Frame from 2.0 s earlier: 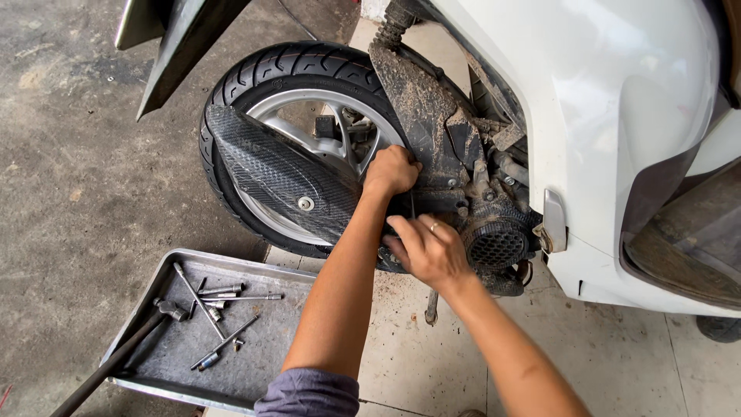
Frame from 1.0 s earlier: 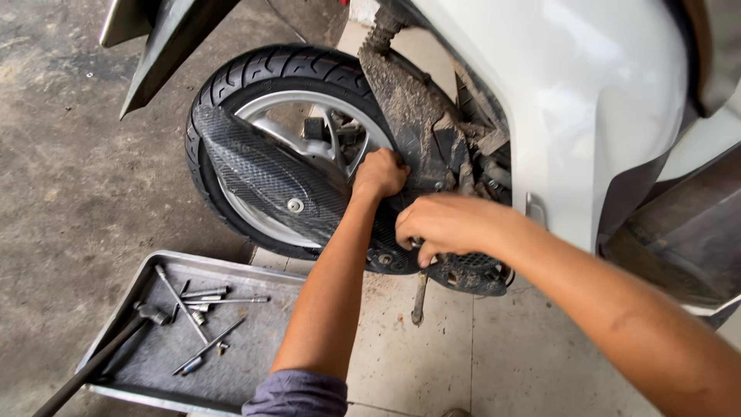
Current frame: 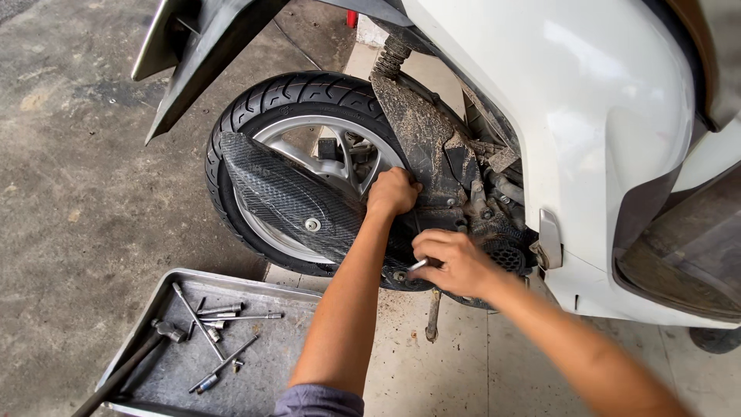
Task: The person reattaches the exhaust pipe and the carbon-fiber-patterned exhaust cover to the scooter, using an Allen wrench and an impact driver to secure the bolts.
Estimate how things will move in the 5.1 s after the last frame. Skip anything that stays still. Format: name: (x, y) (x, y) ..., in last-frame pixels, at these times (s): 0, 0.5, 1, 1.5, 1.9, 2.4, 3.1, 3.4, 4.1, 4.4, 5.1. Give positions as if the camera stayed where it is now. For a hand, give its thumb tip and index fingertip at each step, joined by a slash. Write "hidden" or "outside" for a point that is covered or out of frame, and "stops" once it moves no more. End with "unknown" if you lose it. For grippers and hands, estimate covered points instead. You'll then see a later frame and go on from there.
silver L-shaped Allen wrench: (418, 237) (414, 231) (416, 230) (419, 235) (416, 237) (419, 238) (416, 238) (479, 166) (456, 158) (455, 155) (415, 208)
left hand: (416, 188)/(410, 190) (415, 187)/(408, 190) (418, 183)/(411, 187) (415, 187)/(409, 189) (416, 185)/(410, 190) (420, 185)/(413, 187) (401, 166)/(397, 158) (390, 168)/(401, 160) (385, 159)/(392, 146) stops
right hand: (403, 277)/(416, 266) (405, 254)/(413, 253) (427, 247)/(418, 230) (443, 258)/(432, 248) (415, 268)/(439, 271) (414, 260)/(423, 269) (433, 251)/(424, 245) (422, 212)/(429, 213) (420, 215)/(433, 213) (421, 214)/(438, 214) (421, 220)/(429, 217)

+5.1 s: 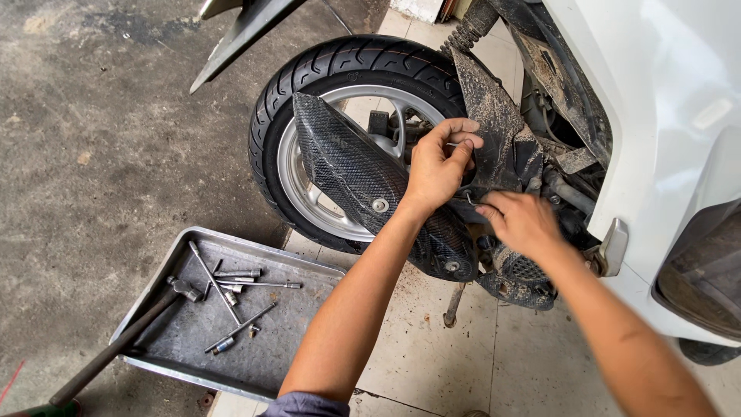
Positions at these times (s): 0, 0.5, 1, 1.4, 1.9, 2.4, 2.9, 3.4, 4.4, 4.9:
silver L-shaped Allen wrench: (472, 202) (542, 175) (475, 196) (475, 204) (535, 162) (471, 202) (528, 164) (496, 142) (508, 142) (513, 142)
right hand: (479, 215)/(484, 213) (475, 211)/(487, 212) (468, 208)/(491, 204) (477, 216)/(484, 217) (475, 210)/(492, 210) (473, 210)/(474, 213) (472, 213)/(482, 211) (466, 197)/(467, 196) (455, 194)/(456, 196) (474, 202)/(480, 200)

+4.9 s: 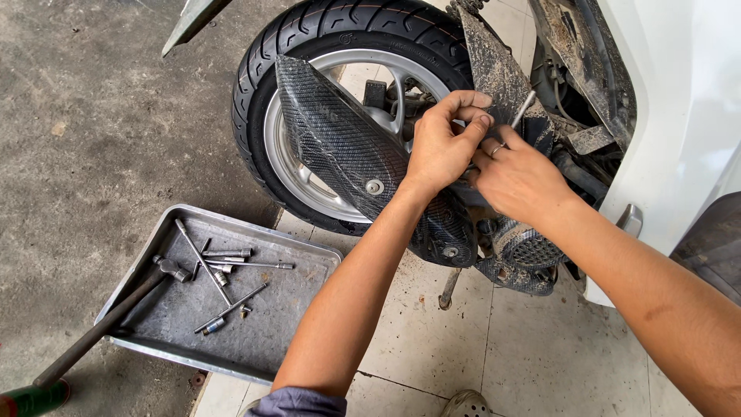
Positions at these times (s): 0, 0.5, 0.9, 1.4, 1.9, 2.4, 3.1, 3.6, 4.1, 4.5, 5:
silver L-shaped Allen wrench: (520, 115) (505, 116) (494, 117) (480, 119) (464, 112) (546, 179) (532, 130) (546, 178) (546, 149) (545, 151) (549, 156)
left hand: (481, 124)/(488, 106) (482, 125)/(487, 107) (478, 123)/(483, 106) (490, 134)/(484, 127) (484, 122)/(462, 123) (470, 121)/(467, 117) (469, 128)/(471, 122) stops
right hand: (474, 181)/(481, 179) (461, 176)/(463, 173) (451, 176)/(454, 172) (435, 183)/(442, 181) (443, 179)/(451, 182) (477, 192)/(482, 194) (483, 183)/(485, 190) (477, 193)/(481, 193) (472, 192)/(486, 191) (478, 193)/(481, 188) (472, 194)/(485, 191)

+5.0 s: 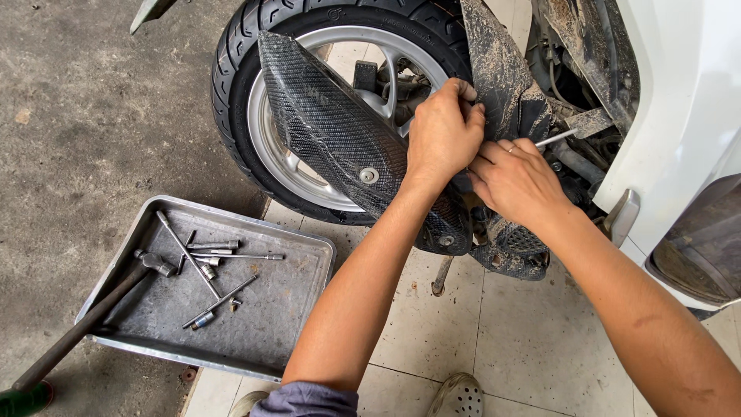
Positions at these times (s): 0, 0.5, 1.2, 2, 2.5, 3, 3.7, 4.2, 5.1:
silver L-shaped Allen wrench: (546, 141) (543, 121) (468, 173) (496, 221) (492, 205) (469, 219) (497, 215) (495, 206) (493, 203)
left hand: (477, 114)/(472, 104) (479, 114)/(473, 106) (479, 116)/(475, 107) (461, 155)/(471, 153) (464, 165)/(462, 168) (462, 173)/(458, 179) (466, 177)/(461, 184) (463, 168)/(464, 172) (454, 159)/(452, 165)
right hand: (467, 182)/(480, 178) (472, 181)/(492, 182) (472, 180)/(471, 177) (532, 221)/(508, 216) (513, 212)/(493, 212) (461, 229)/(460, 218) (489, 225)/(519, 222) (521, 230)/(502, 240) (495, 234)/(498, 227)

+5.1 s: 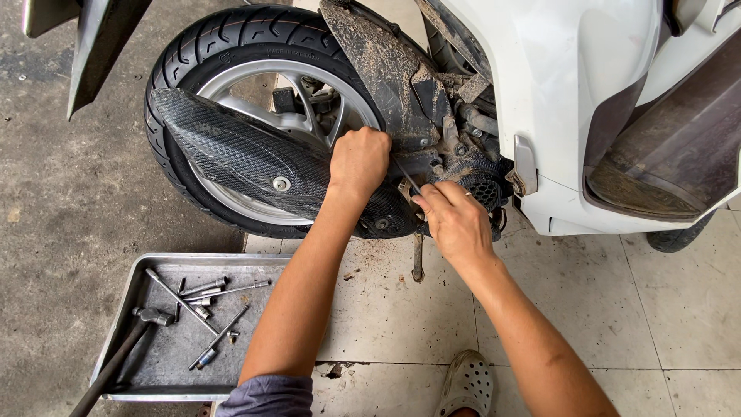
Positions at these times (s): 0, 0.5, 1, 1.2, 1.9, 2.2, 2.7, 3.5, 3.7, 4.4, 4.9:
silver L-shaped Allen wrench: (409, 180) (392, 183) (396, 183) (390, 184) (389, 180) (399, 186) (397, 186) (401, 177) (402, 205) (405, 107) (364, 102)
left hand: (373, 151)/(376, 156) (379, 156)/(380, 163) (385, 163)/(382, 167) (385, 161)/(384, 169) (382, 158)/(383, 166) (380, 156)/(382, 163) (376, 159)/(377, 168) (380, 167)/(379, 172) (383, 171)/(386, 177) (360, 155)/(370, 152) (375, 124)/(362, 112)
right hand: (417, 206)/(421, 199) (400, 203)/(402, 200) (397, 194)/(404, 179) (399, 224)/(397, 210) (396, 183)/(396, 186) (406, 198)/(401, 176) (416, 207)/(397, 202) (412, 180)/(398, 176) (392, 200)/(397, 186) (395, 148)/(393, 142) (380, 154)/(378, 149)

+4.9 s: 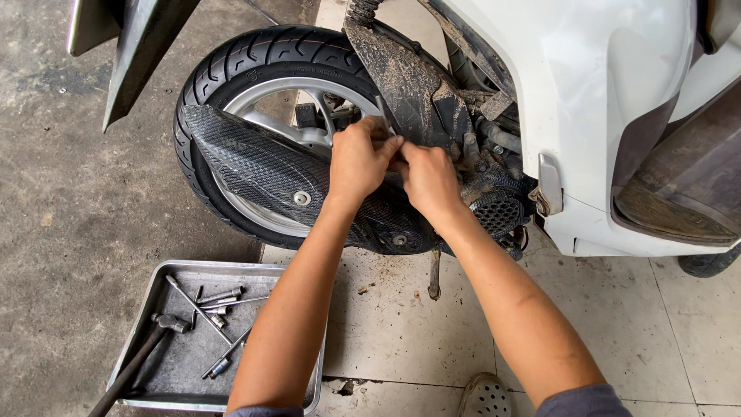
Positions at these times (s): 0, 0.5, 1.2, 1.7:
silver L-shaped Allen wrench: (387, 118) (366, 124) (434, 114) (442, 105)
left hand: (397, 140)/(384, 128) (375, 142)/(363, 135) (421, 143)/(429, 127) (402, 178)/(400, 170)
right hand: (400, 170)/(399, 164) (395, 171)/(387, 165) (418, 162)/(411, 160) (420, 155)/(415, 147)

